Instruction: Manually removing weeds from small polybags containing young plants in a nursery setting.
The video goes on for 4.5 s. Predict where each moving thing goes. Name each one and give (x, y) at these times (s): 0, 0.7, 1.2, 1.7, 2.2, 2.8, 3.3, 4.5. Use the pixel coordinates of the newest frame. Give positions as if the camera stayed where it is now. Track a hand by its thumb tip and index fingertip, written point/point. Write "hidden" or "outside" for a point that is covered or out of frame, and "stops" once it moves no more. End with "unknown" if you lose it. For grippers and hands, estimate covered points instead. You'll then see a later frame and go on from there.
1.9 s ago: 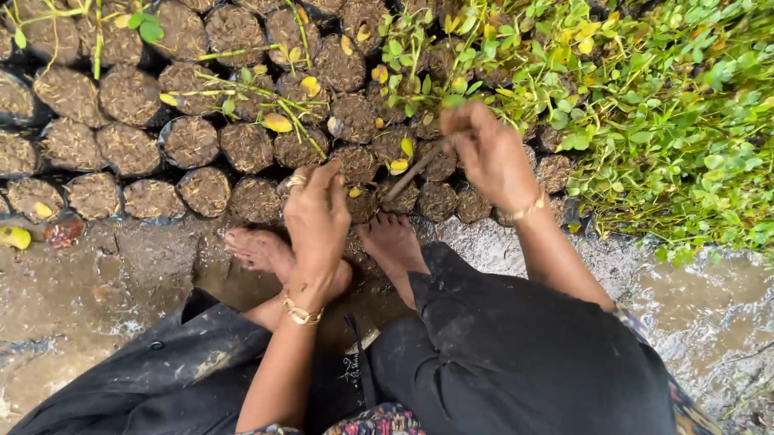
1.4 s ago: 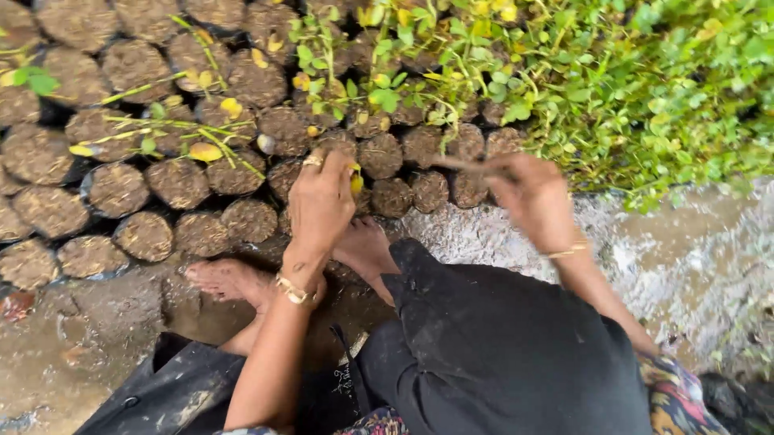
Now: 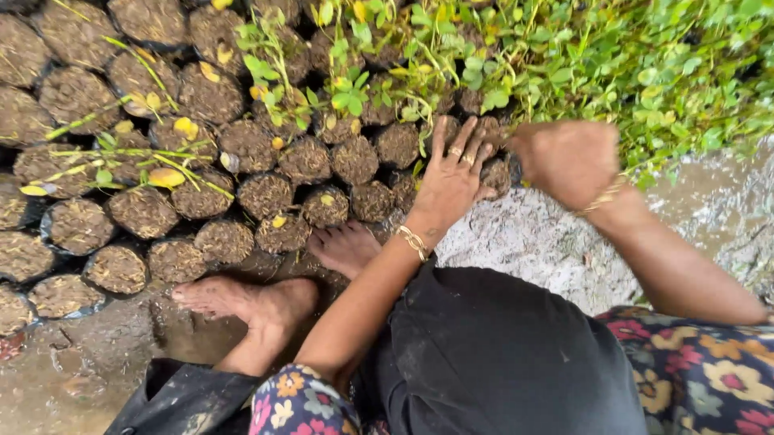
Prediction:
short wooden stick: (508, 139) (450, 127) (481, 157) (509, 185) hidden hidden hidden hidden
left hand: (495, 190)/(487, 149) (468, 195)/(451, 144) (461, 195)/(447, 143) (490, 240)/(500, 198) (461, 224)/(466, 175) (451, 242)/(462, 204) (453, 230)/(461, 197) (421, 205)/(401, 164)
right hand: (517, 130)/(544, 152) (451, 120)/(470, 134) (457, 127)/(498, 156) (515, 190)/(524, 198) (488, 185)/(510, 185) (487, 193)/(497, 205) (473, 181)/(478, 192) (407, 150)/(406, 150)

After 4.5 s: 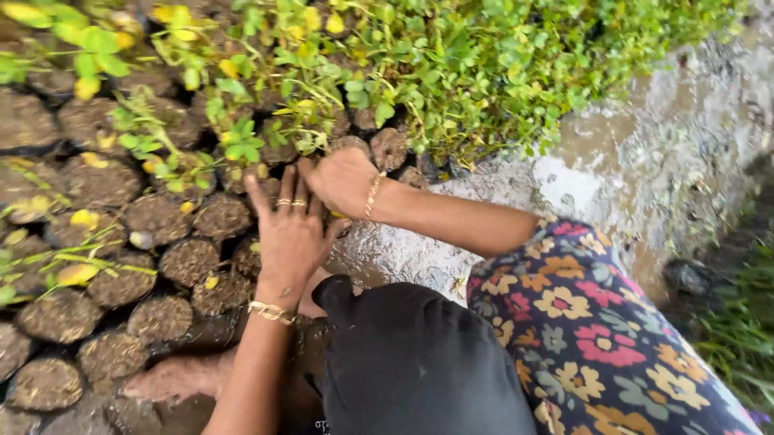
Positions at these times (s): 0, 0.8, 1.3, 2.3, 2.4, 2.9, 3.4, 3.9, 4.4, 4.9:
short wooden stick: hidden (355, 230) hidden hidden hidden hidden hidden (193, 217) hidden hidden
left hand: (346, 218)/(316, 185) (351, 270)/(342, 233) (352, 269)/(342, 230) (313, 247)/(294, 211) (309, 246)/(283, 211) (301, 236)/(269, 206) (264, 261)/(230, 231) (263, 239)/(206, 212) (306, 278)/(301, 237) (288, 277)/(281, 241)
right hand: (314, 171)/(314, 170) (366, 219)/(377, 216) (335, 229)/(346, 226) (281, 202)/(297, 194) (274, 201)/(282, 200) (274, 208)/(269, 194) (191, 218)/(214, 210) (192, 219)/(219, 211) (290, 240)/(303, 231) (283, 230)/(296, 222)

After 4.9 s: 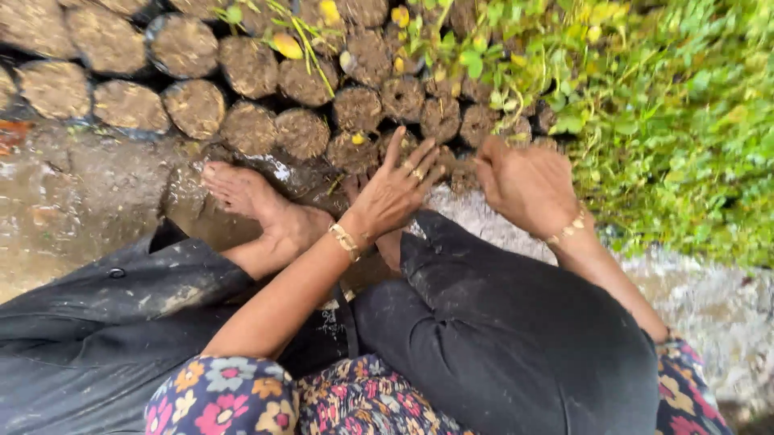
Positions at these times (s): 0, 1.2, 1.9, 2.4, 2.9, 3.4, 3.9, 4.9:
short wooden stick: hidden (372, 30) (358, 89) (382, 68) outside outside outside outside
left hand: (414, 196)/(438, 167) (377, 157)/(368, 148) outside outside outside (114, 29)/(123, 4) (190, 66)/(188, 50) (269, 106)/(275, 99)
right hand: (484, 158)/(487, 162) (400, 48)/(388, 35) (381, 79)/(371, 49) (410, 52)/(405, 28) outside outside outside (265, 89)/(261, 87)

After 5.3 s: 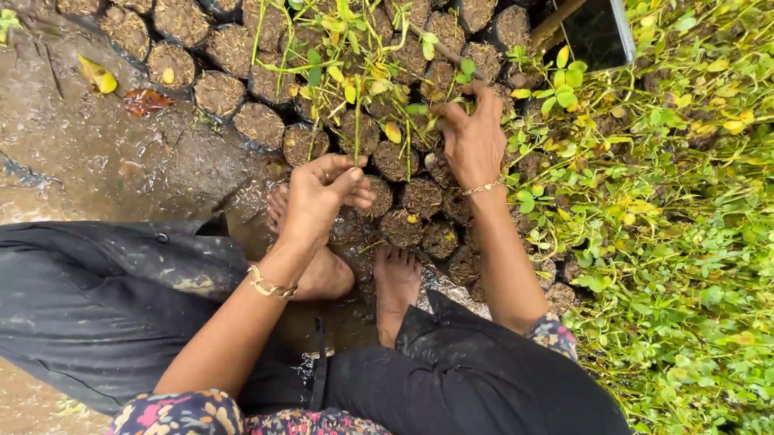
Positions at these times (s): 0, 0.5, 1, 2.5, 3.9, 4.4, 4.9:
cutting with green and yellow leaves: (358, 115) (403, 116) (379, 107) (518, 247) (602, 319) (615, 312) hidden
left hand: (357, 173)/(360, 163) (386, 164)/(387, 158) (362, 146)/(357, 142) (475, 264)/(476, 268) (468, 252)/(470, 220) (391, 161)/(402, 140) (357, 145)/(342, 136)
right hand: (445, 108)/(441, 110) (413, 149)/(411, 155) (414, 153)/(434, 156) (494, 261)/(492, 253) (571, 310)/(588, 319) (631, 309)/(649, 305) (458, 144)/(462, 143)

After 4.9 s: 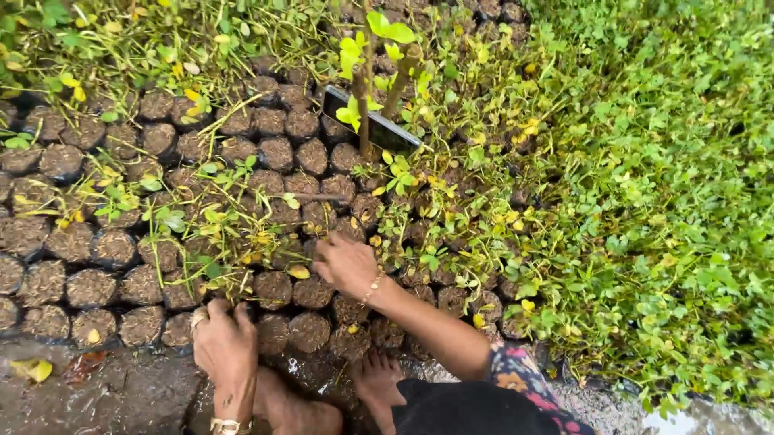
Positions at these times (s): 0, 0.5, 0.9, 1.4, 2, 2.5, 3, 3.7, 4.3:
thin stem cutting with few leaves: hidden (318, 243) (325, 248) (318, 249) (314, 263) (311, 262) (233, 294) (291, 282) hidden
green stem cutting: hidden hidden (249, 272) (266, 278) (288, 274) (281, 281) (215, 299) (213, 275) (211, 278)
left hand: (240, 308)/(224, 309) (249, 302)/(238, 281) (256, 306)/(257, 292) (277, 309)/(275, 297) (291, 318)/(292, 304) (284, 322)/(282, 305) (218, 334)/(215, 323) (212, 310)/(205, 298) (203, 324)/(200, 311)
right hand: (317, 261)/(321, 257) (342, 273)/(336, 263) (336, 278)/(331, 275) (324, 281)/(326, 279) (313, 288)/(318, 283) (306, 289)/(309, 283) (241, 295)/(239, 287) (292, 279)/(281, 283) (293, 252)/(289, 243)

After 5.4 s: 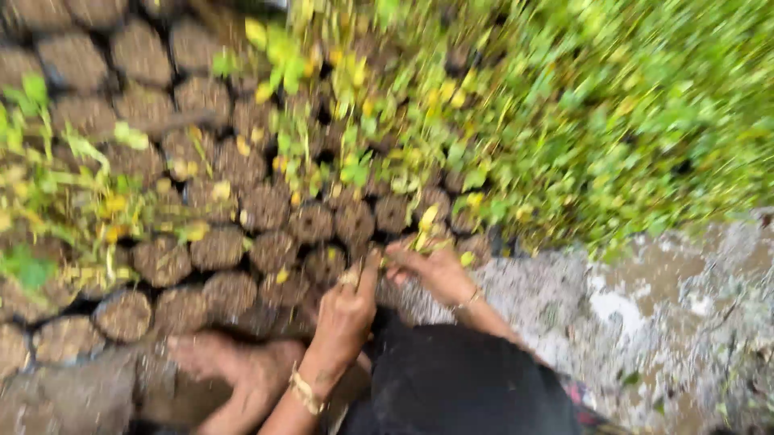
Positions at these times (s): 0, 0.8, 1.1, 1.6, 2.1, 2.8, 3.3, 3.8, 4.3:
green stem cutting: (405, 248) (372, 266) (422, 242) (453, 213) (421, 203) (362, 230) hidden hidden hidden
slender leafy sprig: hidden hidden hidden hidden hidden (130, 228) outside (107, 252) (111, 292)
left hand: (358, 282)/(375, 248) (352, 271)/(358, 272) (409, 246)/(412, 240) (441, 237)/(432, 212) (406, 270)/(400, 233) (170, 248)/(168, 246) (28, 387)/(18, 375) (129, 300)/(126, 282) (112, 335)/(107, 315)
right hand: (389, 246)/(387, 256) (379, 266)/(374, 267) (439, 244)/(431, 248) (470, 212)/(469, 212) (428, 205)/(434, 200) (373, 222)/(370, 210) (110, 283)/(96, 277) (195, 234)/(181, 249) (159, 207)/(143, 208)

